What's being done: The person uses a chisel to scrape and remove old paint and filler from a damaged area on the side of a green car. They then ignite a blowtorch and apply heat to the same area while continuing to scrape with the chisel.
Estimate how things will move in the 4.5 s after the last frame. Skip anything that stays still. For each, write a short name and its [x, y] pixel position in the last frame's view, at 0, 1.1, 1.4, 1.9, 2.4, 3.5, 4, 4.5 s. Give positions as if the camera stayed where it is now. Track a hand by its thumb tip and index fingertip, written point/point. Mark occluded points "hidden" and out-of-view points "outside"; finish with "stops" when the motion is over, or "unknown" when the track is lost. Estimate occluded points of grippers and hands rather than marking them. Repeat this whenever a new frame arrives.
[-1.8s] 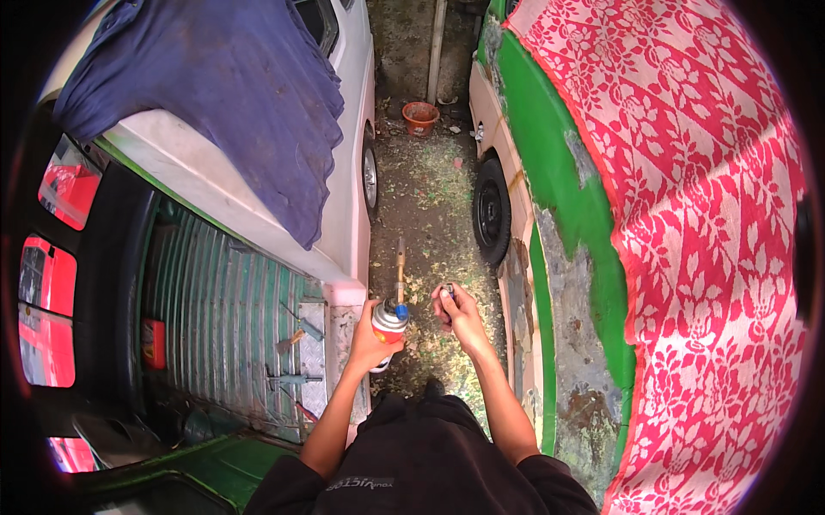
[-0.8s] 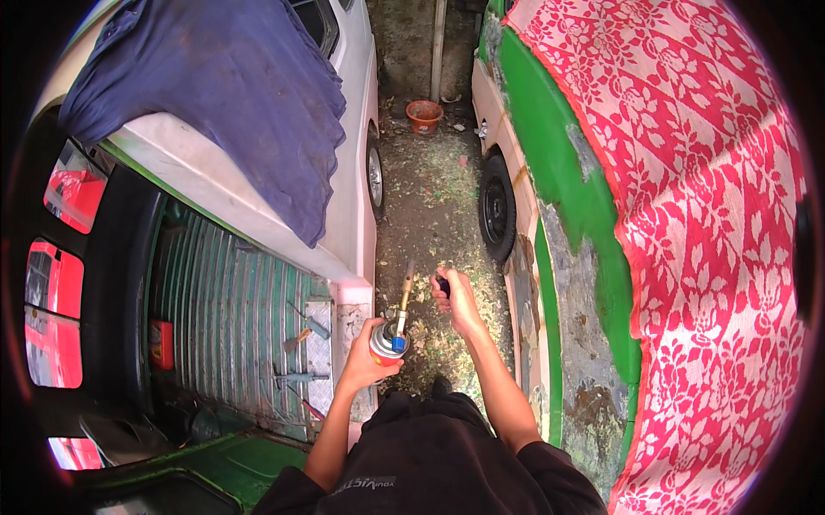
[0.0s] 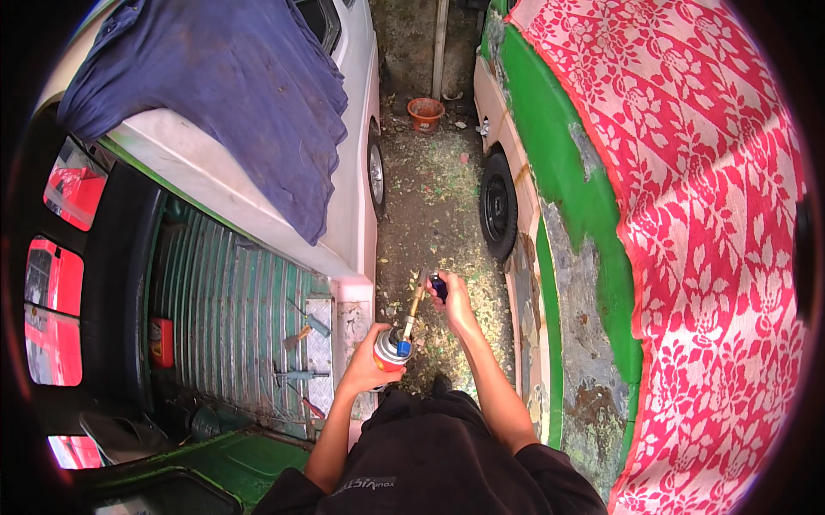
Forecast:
gas canister blowtorch: [393, 348] [404, 315] [411, 316] stops
dark blue lighter: [438, 286] [446, 321] [452, 322] [452, 320] [455, 315] [450, 317] [454, 318] [457, 318]
left hand: [405, 373]/[393, 332] [408, 338]/[389, 301] [415, 342]/[395, 302] stops
right hand: [443, 271]/[431, 285] [429, 310]/[434, 315] [438, 312]/[443, 317] [436, 313]/[446, 316] [439, 309]/[442, 314] [436, 311]/[447, 323] stops

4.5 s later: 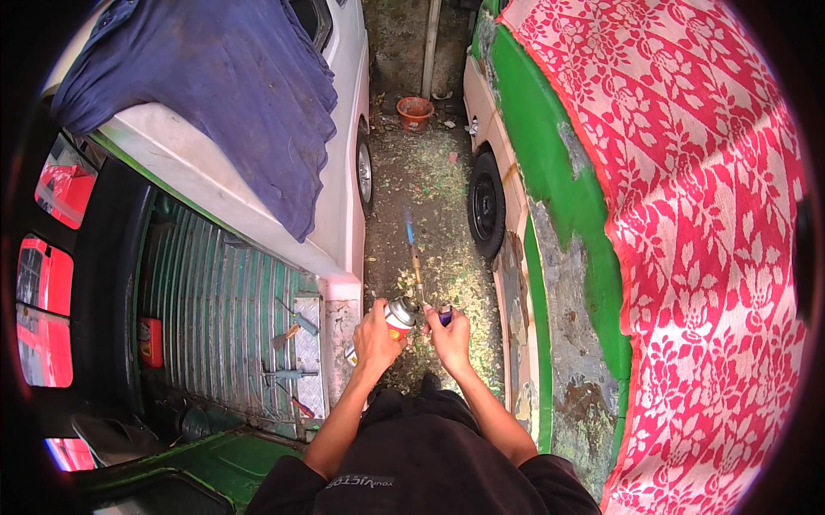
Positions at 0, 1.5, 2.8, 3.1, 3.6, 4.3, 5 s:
right hand: [427, 307]/[430, 322] [434, 305]/[429, 324] [435, 307]/[430, 326] [433, 303]/[429, 323] [437, 302]/[432, 323] [438, 303]/[431, 324] [444, 302]/[438, 319]

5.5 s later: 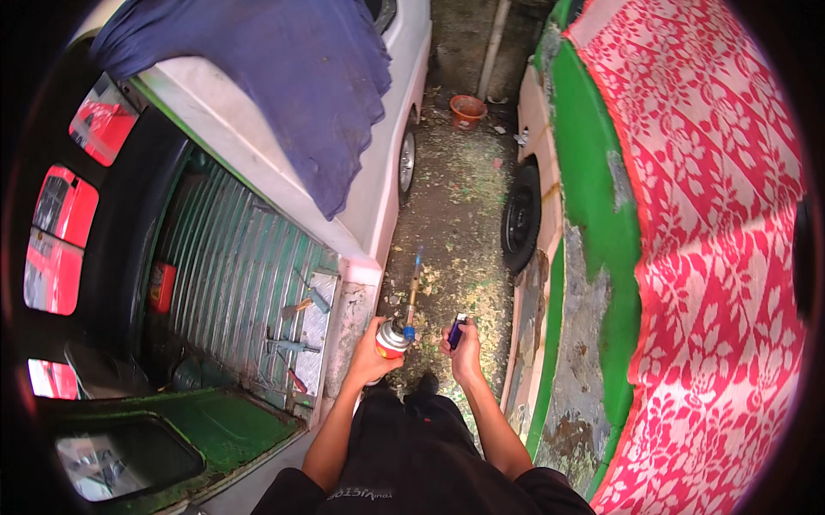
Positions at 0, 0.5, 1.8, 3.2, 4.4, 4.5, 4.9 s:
gas canister blowtorch: [392, 337] [341, 353] [288, 349] [431, 278] [481, 98] [486, 90] [498, 63]
dark blue lighter: [456, 332] [386, 338] [312, 324] [312, 324] hidden hidden hidden
chisel with blue-grey handle: [311, 290] [311, 290] [317, 292] [507, 278] [529, 106] [532, 97] [538, 71]
left hand: [403, 357]/[390, 324] [353, 375]/[346, 348] [294, 366]/[295, 352] [434, 304]/[440, 280] [489, 107]/[485, 102] [494, 98]/[490, 95] [506, 68]/[502, 66]
right hand: [459, 323]/[458, 324] [388, 342]/[387, 335] [327, 307]/[333, 295] [508, 287]/[502, 286] [525, 116]/[525, 119] [527, 109]/[527, 113] [534, 81]/[535, 86]

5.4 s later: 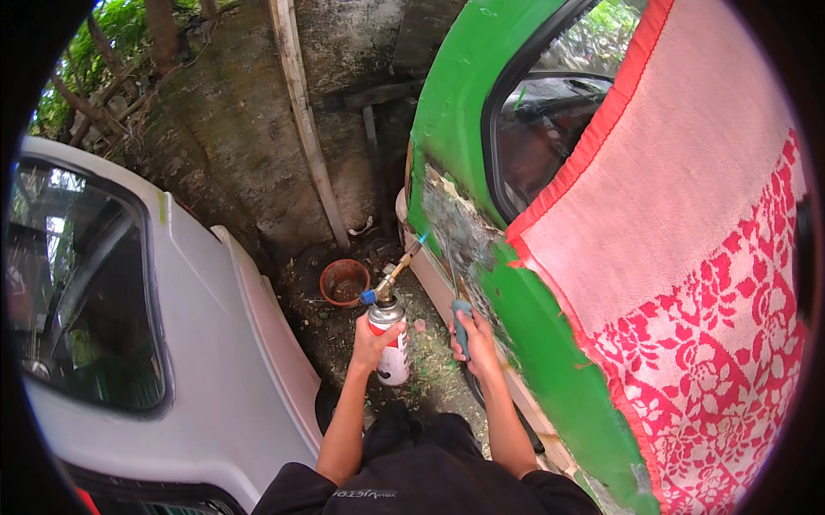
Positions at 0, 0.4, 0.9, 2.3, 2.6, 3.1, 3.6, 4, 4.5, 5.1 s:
gas canister blowtorch: [387, 317] [384, 293] [403, 269] [392, 264] [394, 266] [391, 262] [391, 264] [389, 267] [389, 264] [364, 273]
chisel with blue-grey handle: [460, 304] [462, 272] [468, 271] [451, 259] [453, 265] [453, 264] [459, 269] [450, 266] [456, 272] [447, 260]
left hand: [403, 325]/[398, 319] [400, 301]/[397, 295] [418, 279]/[415, 275] [405, 276]/[402, 269] [407, 278]/[403, 272] [403, 276]/[400, 268] [404, 278]/[401, 270] [401, 280]/[396, 266] [402, 277]/[397, 268] [378, 283]/[376, 278]
right hand: [458, 313]/[456, 310] [457, 284]/[451, 277] [468, 279]/[459, 276] [447, 272]/[455, 256] [448, 276]/[456, 262] [446, 275]/[455, 260] [453, 278]/[450, 278] [440, 279]/[441, 276] [442, 285]/[445, 281] [434, 273]/[437, 270]

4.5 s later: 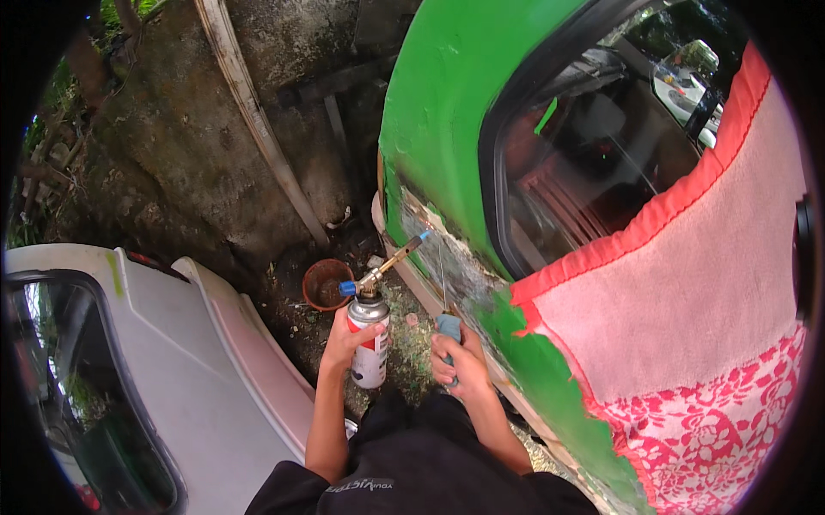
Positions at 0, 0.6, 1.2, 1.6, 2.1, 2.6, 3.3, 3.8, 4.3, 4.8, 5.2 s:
gas canister blowtorch: [369, 312] [342, 327] [345, 334] [361, 320] [354, 319] [314, 330] [328, 331] [350, 326] [357, 315] [366, 307] [369, 305]
chisel with blue-grey handle: [449, 318] [437, 304] [442, 309] [445, 314] [442, 313] [444, 313] [440, 313] [444, 316] [433, 303] [448, 321] [454, 329]
left hand: [385, 328]/[379, 313] [359, 339]/[356, 328] [364, 345]/[360, 334] [378, 335]/[374, 323] [371, 334]/[368, 323] [331, 336]/[327, 330] [346, 339]/[343, 333] [368, 341]/[365, 329] [374, 333]/[367, 313] [379, 327]/[378, 315] [384, 325]/[383, 310]
right hand: [434, 338]/[436, 328] [423, 324]/[425, 316] [428, 331]/[431, 322] [431, 332]/[433, 324] [426, 330]/[431, 323] [430, 332]/[432, 322] [428, 333]/[431, 323] [430, 336]/[433, 328] [423, 325]/[426, 320] [435, 341]/[436, 330] [439, 349]/[441, 334]

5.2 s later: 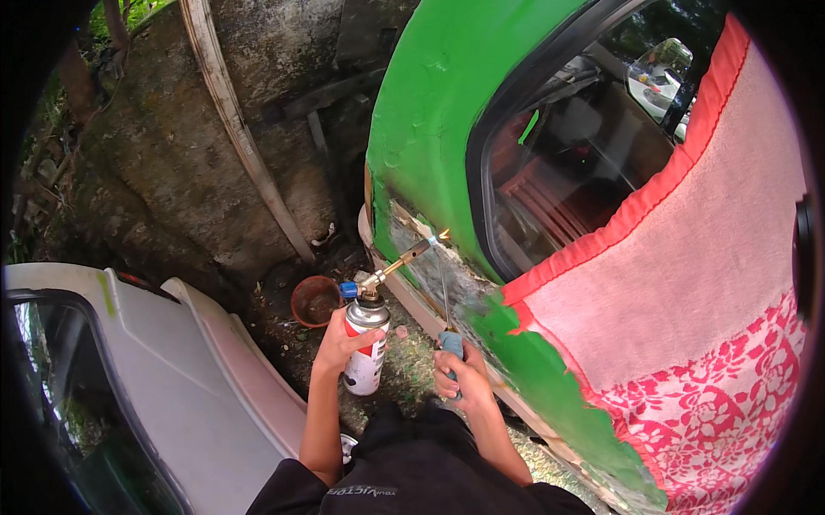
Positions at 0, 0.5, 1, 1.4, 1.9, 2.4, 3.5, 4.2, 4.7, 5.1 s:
gas canister blowtorch: [367, 315] [356, 311] [352, 308] [352, 309] [358, 310] [335, 317] [334, 310] [341, 295] [344, 297] [325, 299]
chisel with blue-grey handle: [451, 335] [448, 328] [438, 314] [440, 317] [433, 310] [439, 314] [432, 312] [427, 311] [428, 310] [414, 291]
left hand: [384, 335]/[381, 321] [373, 326]/[368, 314] [369, 323]/[362, 298] [370, 325]/[364, 298] [374, 324]/[367, 303] [350, 330]/[344, 313] [350, 325]/[343, 307] [359, 309]/[352, 292] [359, 308]/[353, 292] [343, 313]/[336, 296]
right hand: [438, 354]/[439, 341] [438, 351]/[436, 337] [427, 337]/[429, 329] [427, 337]/[429, 328] [424, 334]/[426, 328] [425, 333]/[429, 325] [420, 333]/[422, 321] [417, 332]/[420, 323] [417, 329]/[418, 319] [406, 314]/[409, 306]

